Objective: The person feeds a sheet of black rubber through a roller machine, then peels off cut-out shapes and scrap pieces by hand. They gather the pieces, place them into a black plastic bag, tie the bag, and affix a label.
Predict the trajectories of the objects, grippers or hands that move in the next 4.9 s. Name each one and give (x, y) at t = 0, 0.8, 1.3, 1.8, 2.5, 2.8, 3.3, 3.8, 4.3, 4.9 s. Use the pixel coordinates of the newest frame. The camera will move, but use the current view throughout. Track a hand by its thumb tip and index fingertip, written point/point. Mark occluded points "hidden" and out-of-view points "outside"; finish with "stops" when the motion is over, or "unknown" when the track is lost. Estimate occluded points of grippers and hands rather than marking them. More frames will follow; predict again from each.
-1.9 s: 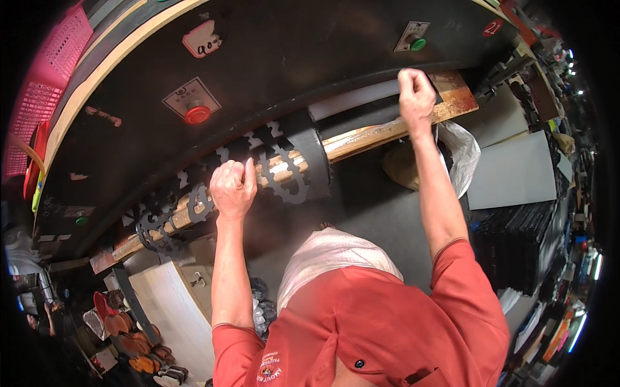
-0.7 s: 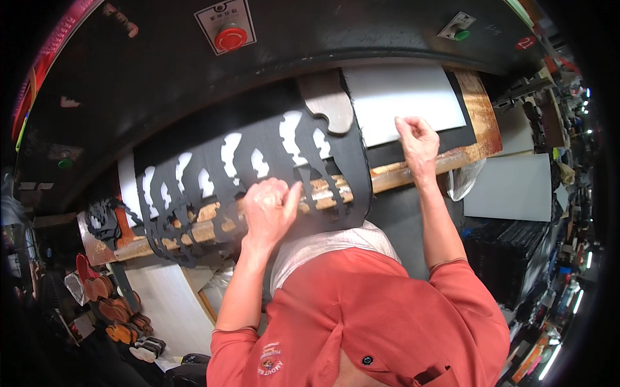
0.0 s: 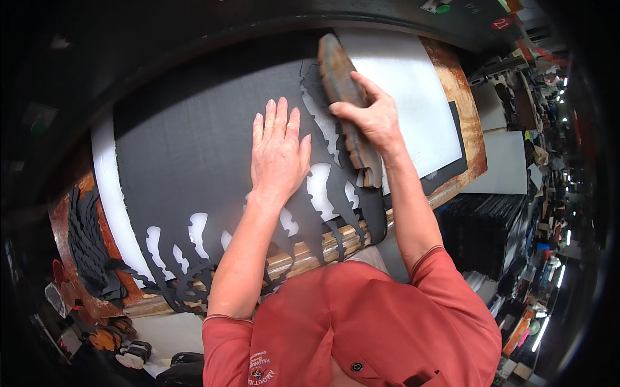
sole-shaped metal cutting die: (349, 108) (421, 117) stops
black rubber cut-out piece: hidden (341, 108) (344, 111) (362, 138) (404, 107) (403, 117) (389, 133) (377, 134) (347, 128) (347, 141)
left hand: (305, 139)/(295, 110) (324, 105)/(305, 85) (314, 83)/(294, 74) (339, 110)/(337, 99) (353, 100)/(346, 91) (403, 112)/(396, 103) (379, 110)/(377, 110) (344, 109)/(358, 112) (292, 110)/(299, 111) (318, 146)/(316, 137)
right hand: (335, 109)/(354, 74) (341, 92)/(353, 73) (337, 80)/(341, 70) (328, 78)/(339, 67) (418, 84)/(411, 62) (407, 103)/(402, 81) (387, 117)/(379, 99) (389, 121)/(390, 100) (449, 99)/(442, 92) (385, 137)/(377, 112)

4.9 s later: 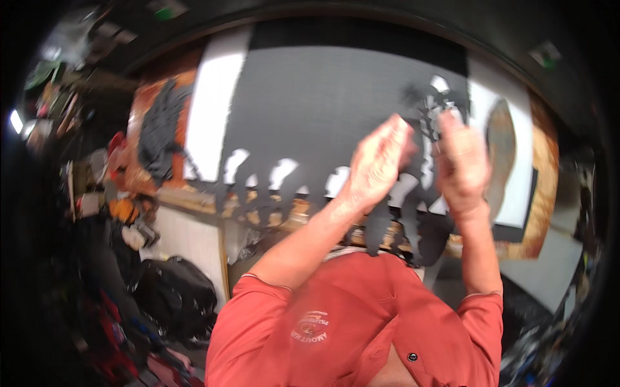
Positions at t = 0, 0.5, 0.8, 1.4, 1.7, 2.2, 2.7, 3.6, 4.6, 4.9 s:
black rubber cut-out piece: (421, 131) (263, 120) (129, 119) hidden hidden hidden hidden hidden hidden hidden
stack of black rubber cut-outs: (162, 131) (162, 131) (162, 131) (162, 131) (169, 129) (170, 121) (162, 129) (162, 152) (130, 159) (129, 164)
left hand: (397, 127)/(400, 123) (261, 132)/(273, 117) (126, 122)/(132, 104) (149, 158)/(152, 159) (154, 150)/(154, 160) (167, 134)/(168, 137) (155, 143)/(156, 135) (150, 177)/(149, 155) (112, 173)/(113, 152) (119, 189)/(114, 166)
right hand: (457, 147)/(455, 116) (311, 175)/(292, 133) (286, 155)/(273, 136) (296, 153)/(288, 146) (292, 152)/(284, 146) (289, 155)/(281, 149) (261, 136)/(259, 121) (165, 165)/(148, 156) (118, 179)/(116, 141) (125, 185)/(120, 157)

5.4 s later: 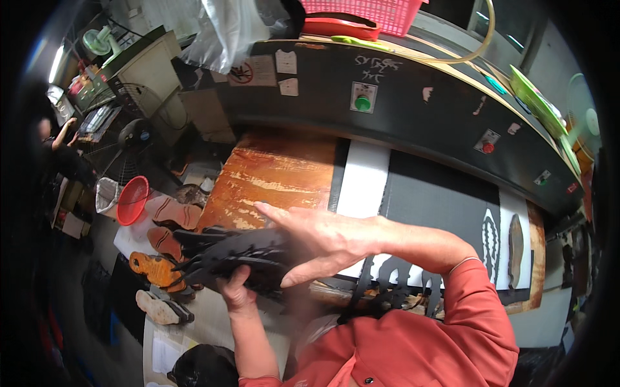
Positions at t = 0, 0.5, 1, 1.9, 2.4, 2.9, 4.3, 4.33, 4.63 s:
stack of black rubber cut-outs: (242, 259) (239, 295) (256, 373) outside outside outside outside outside outside
green air blow gun: (356, 42) (358, 37) (370, 129) outside outside (313, 384) outside outside outside
left hand: (245, 268)/(227, 240) (221, 308)/(202, 281) outside/(245, 367) outside outside outside outside outside outside
right hand: (291, 275)/(263, 197) (356, 48)/(371, 51) (370, 107)/(359, 97) outside outside (326, 374)/(313, 381) outside outside outside

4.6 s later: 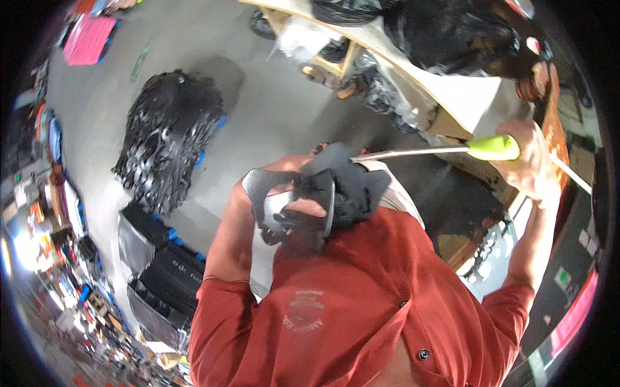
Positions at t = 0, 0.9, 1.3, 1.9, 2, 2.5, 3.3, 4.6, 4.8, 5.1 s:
stack of black rubber cut-outs: (320, 195) (286, 189) (269, 152) (233, 129) (235, 124) (255, 116) (279, 141) (370, 96) (377, 92) (420, 90)
green air blow gun: (492, 148) (464, 132) (471, 131) (463, 151) (460, 156) (461, 143) (460, 140) (507, 161) stops
left hand: (324, 214)/(344, 171) (296, 197)/(300, 171) (270, 143)/(280, 108) (194, 126)/(213, 88) (192, 119)/(212, 85) (248, 115)/(243, 94) (287, 151)/(283, 121) (365, 100)/(364, 76) (376, 102)/(376, 76) (423, 107)/(422, 80)
right hand: (491, 155)/(500, 132) (459, 155)/(456, 138) (453, 152)/(460, 151) (454, 168)/(444, 158) (451, 169)/(445, 159) (450, 146)/(449, 137) (451, 143)/(453, 132) (407, 115)/(431, 79) (354, 128)/(439, 78) (410, 138)/(441, 79)

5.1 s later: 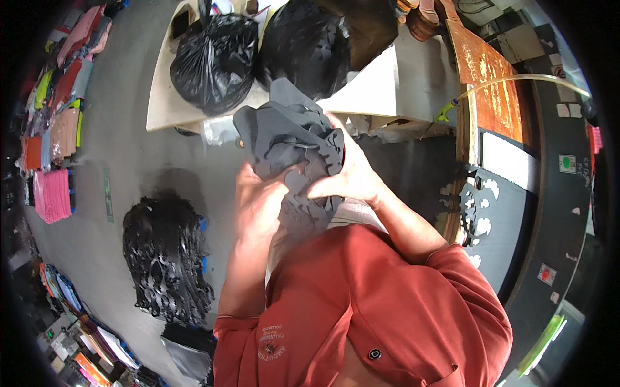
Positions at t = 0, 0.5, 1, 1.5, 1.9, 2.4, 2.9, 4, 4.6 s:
stack of black rubber cut-outs: (295, 150) (400, 94) (404, 71) (382, 37) (349, 11) (311, 16) (300, 32) (252, 3) hidden
black plastic bag: (320, 46) (320, 46) (313, 27) (317, 34) (311, 33) (300, 25) (292, 19) (301, 39) outside
left hand: (302, 168)/(291, 140) (398, 102)/(379, 78) (327, 61)/(314, 63) (243, 44)/(258, 28) (233, 43)/(281, 40) (256, 77)/(287, 84) (217, 59)/(252, 37) (230, 37)/(258, 22) outside
right hand: (309, 200)/(318, 112) (391, 146)/(378, 106) (401, 77)/(373, 64) (382, 36)/(369, 43) (394, 40)/(381, 45) (341, 13)/(338, 15) (311, 22)/(320, 19) (334, 7)/outside outside

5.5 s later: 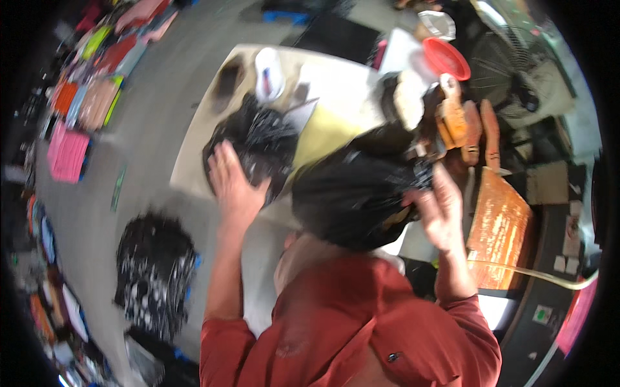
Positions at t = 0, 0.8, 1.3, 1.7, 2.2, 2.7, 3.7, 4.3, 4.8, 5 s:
black plastic bag: (356, 193) (365, 198) (378, 193) (376, 190) (372, 184) (355, 215) (363, 184) (354, 200) (357, 204) (357, 205)
knotted black plastic bag: (254, 150) (265, 166) (272, 180) (273, 179) (272, 174) (278, 176) (275, 177) (275, 174) (272, 178) (272, 178)
left hand: (269, 179)/(235, 142) (235, 115)/(244, 144) (328, 180)/(328, 171) (331, 204)/(333, 168) (314, 169)/(323, 165) (322, 176)/(330, 163) (328, 152)/(326, 162) (321, 192)/(332, 172) (326, 177)/(319, 158) (325, 180)/(321, 153)
right hand: (414, 187)/(409, 185) (419, 160)/(411, 158) (336, 150)/(325, 153) (322, 150)/(322, 148) (304, 216)/(297, 193) (352, 168)/(349, 157) (304, 207)/(309, 194) (332, 157)/(327, 152) (317, 166)/(323, 180) (320, 162)/(320, 176)

